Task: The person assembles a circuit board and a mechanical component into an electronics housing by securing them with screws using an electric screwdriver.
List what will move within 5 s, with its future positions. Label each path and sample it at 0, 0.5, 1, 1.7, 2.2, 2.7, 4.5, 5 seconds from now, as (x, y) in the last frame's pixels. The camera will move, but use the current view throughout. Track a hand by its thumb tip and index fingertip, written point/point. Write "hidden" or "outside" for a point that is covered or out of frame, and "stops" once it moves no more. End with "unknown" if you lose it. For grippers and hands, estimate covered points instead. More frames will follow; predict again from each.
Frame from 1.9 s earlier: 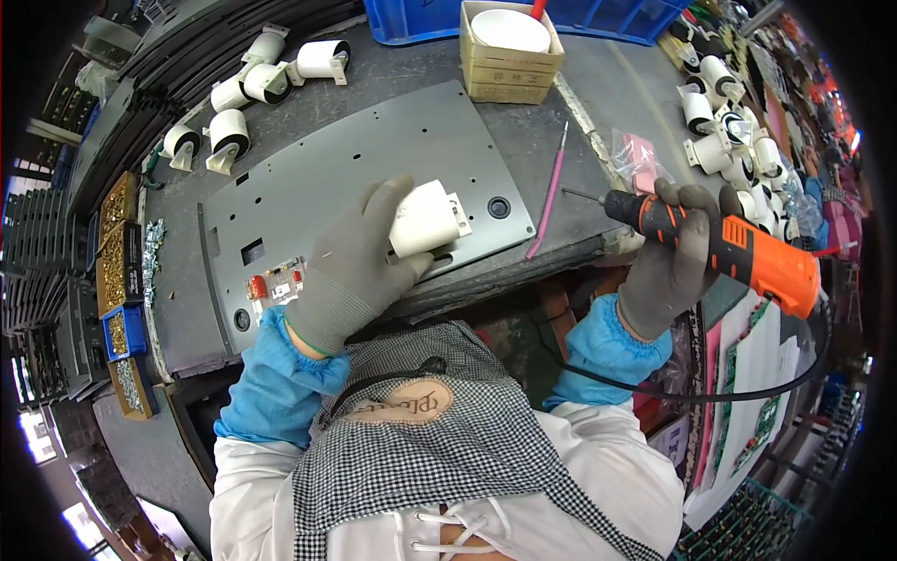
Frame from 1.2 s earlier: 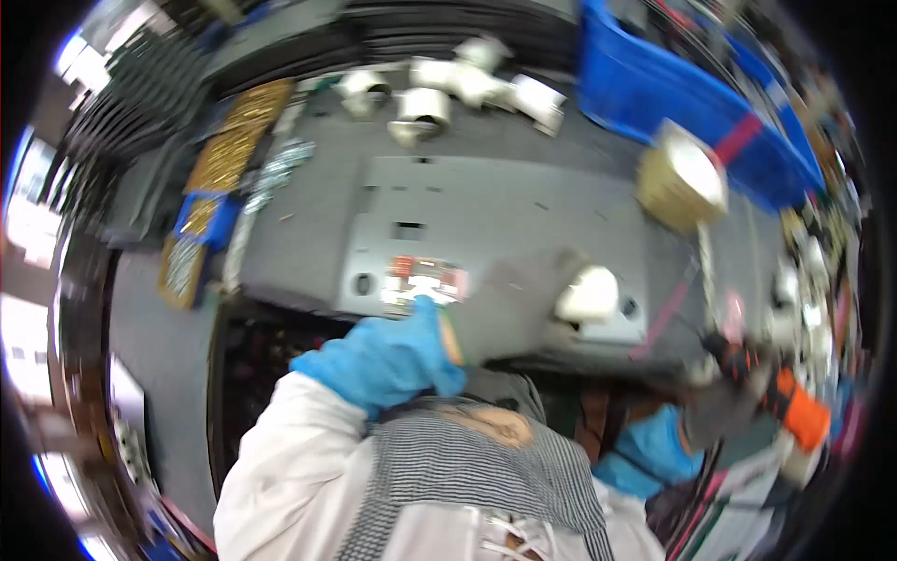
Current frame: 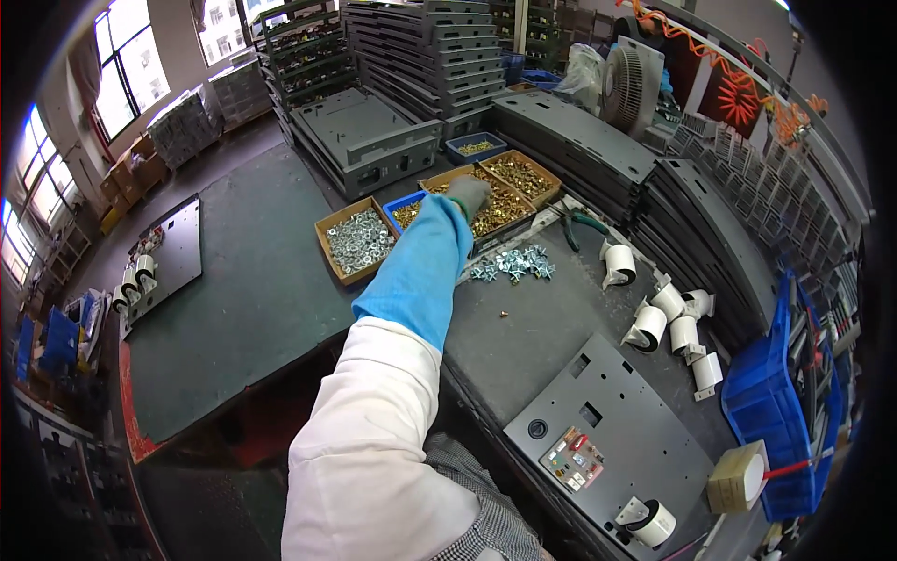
orange and black electric screwdriver: outside hidden hidden outside outside outside (749, 530) (753, 523)
small handful of brass screws: hidden hidden (618, 419) (620, 521) (635, 530) (632, 532) hidden hidden
left hand: (484, 195)/(485, 195) (430, 164)/(431, 166) (613, 414)/(621, 423) (624, 520)/(622, 516) (648, 520)/(634, 526) (646, 519)/(633, 526) (616, 523)/(647, 488) (608, 513)/(631, 491)
right hand: outside (756, 498)/(752, 484) unknown

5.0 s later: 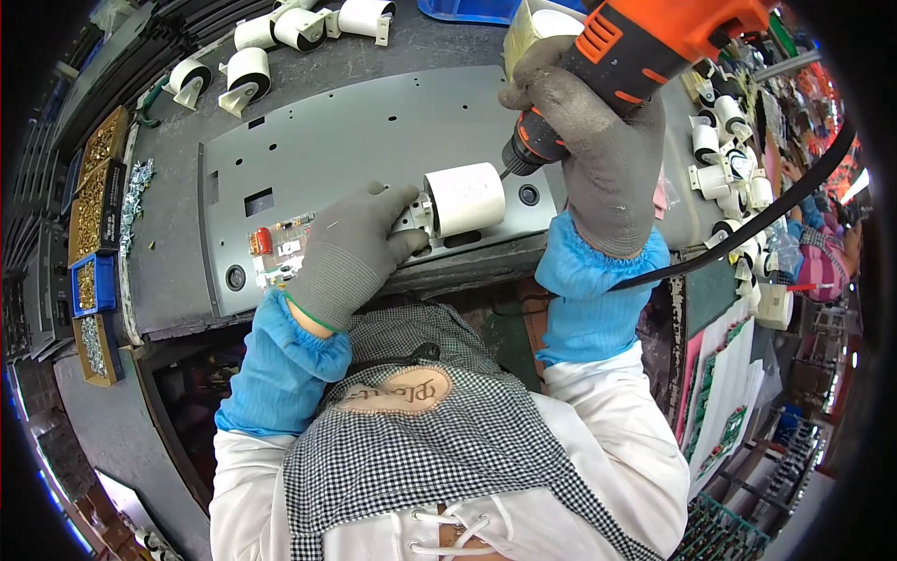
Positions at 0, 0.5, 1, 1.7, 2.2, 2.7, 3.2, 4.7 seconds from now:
orange and black electric screwdriver: (617, 63) (600, 52) (757, 142) (675, 217) (661, 235) (657, 213) (538, 97) (657, 192)
small handful of brass screws: hidden hidden (357, 211) (380, 258) (387, 254) (393, 263) hidden hidden
left hand: (416, 238)/(414, 189) (417, 240)/(413, 192) (364, 201)/(372, 162) (361, 214)/(396, 226) (367, 213)/(397, 229) (372, 228)/(409, 222) (383, 273)/(416, 254) (368, 214)/(409, 239)
right hand: (544, 88)/(530, 65) (529, 70)/(539, 56) (779, 156)/(734, 74) (714, 246)/(688, 68) (685, 290)/(682, 90) (638, 224)/(671, 67) (415, 155)/(479, 15) (683, 213)/(667, 64)

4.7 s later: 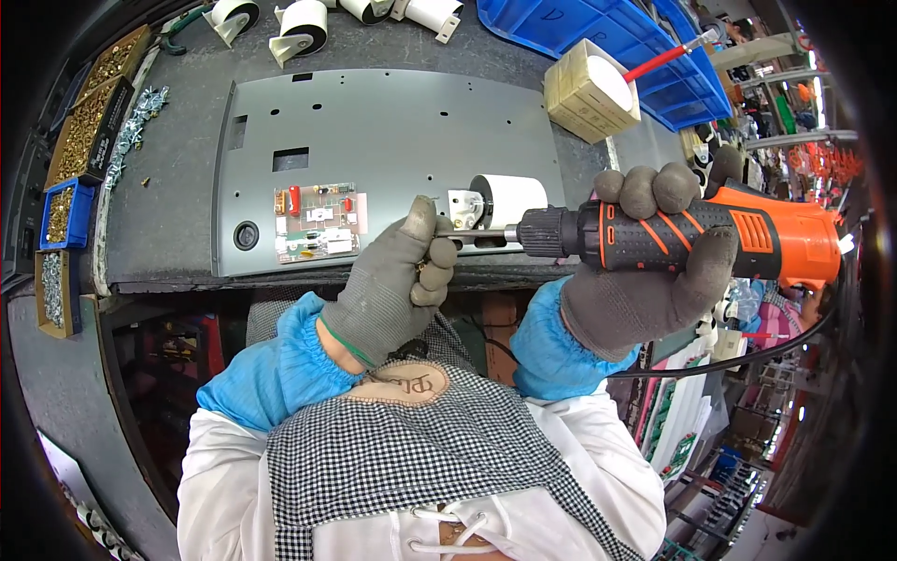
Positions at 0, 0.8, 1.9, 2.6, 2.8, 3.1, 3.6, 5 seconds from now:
orange and black electric screwdriver: (701, 236) (635, 118) (716, 228) (717, 253) (732, 247) (715, 191) (684, 140) (627, 239)
small handful of brass screws: hidden hidden (462, 264) (477, 271) (565, 234) hidden hidden hidden
left hand: (420, 198)/(447, 231) (456, 281)/(476, 266) (470, 282)/(478, 267) (485, 287)/(472, 247) (481, 291)/(459, 251) (482, 292)/(469, 265) (428, 284)/(447, 272) (182, 158)/(178, 144)
right hand: (726, 252)/(719, 150) (565, 128)/(634, 55) (752, 300)/(734, 108) (728, 263)/(724, 175) (719, 233)/(722, 176) (652, 175)/(679, 125) (619, 149)/(640, 89) (593, 191)/(592, 165)

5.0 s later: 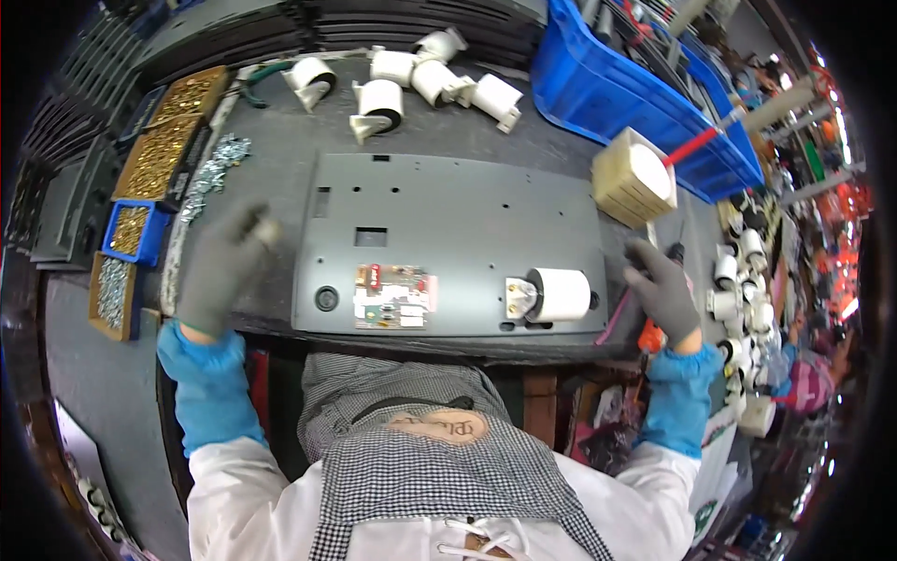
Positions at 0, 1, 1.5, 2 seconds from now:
white cylindrical component with bracket: (556, 295) (136, 345) hidden (77, 478)
grey metal panel with circuit board: (451, 245) (165, 194) (67, 391) (78, 436)
left hand: (265, 217)/(258, 200) (310, 486)/(254, 376) (95, 463)/(81, 450) (100, 449)/(93, 446)
right hand: (630, 272)/(630, 247) (332, 360)/(290, 314) (175, 456)/(170, 438) (323, 393)/(313, 368)

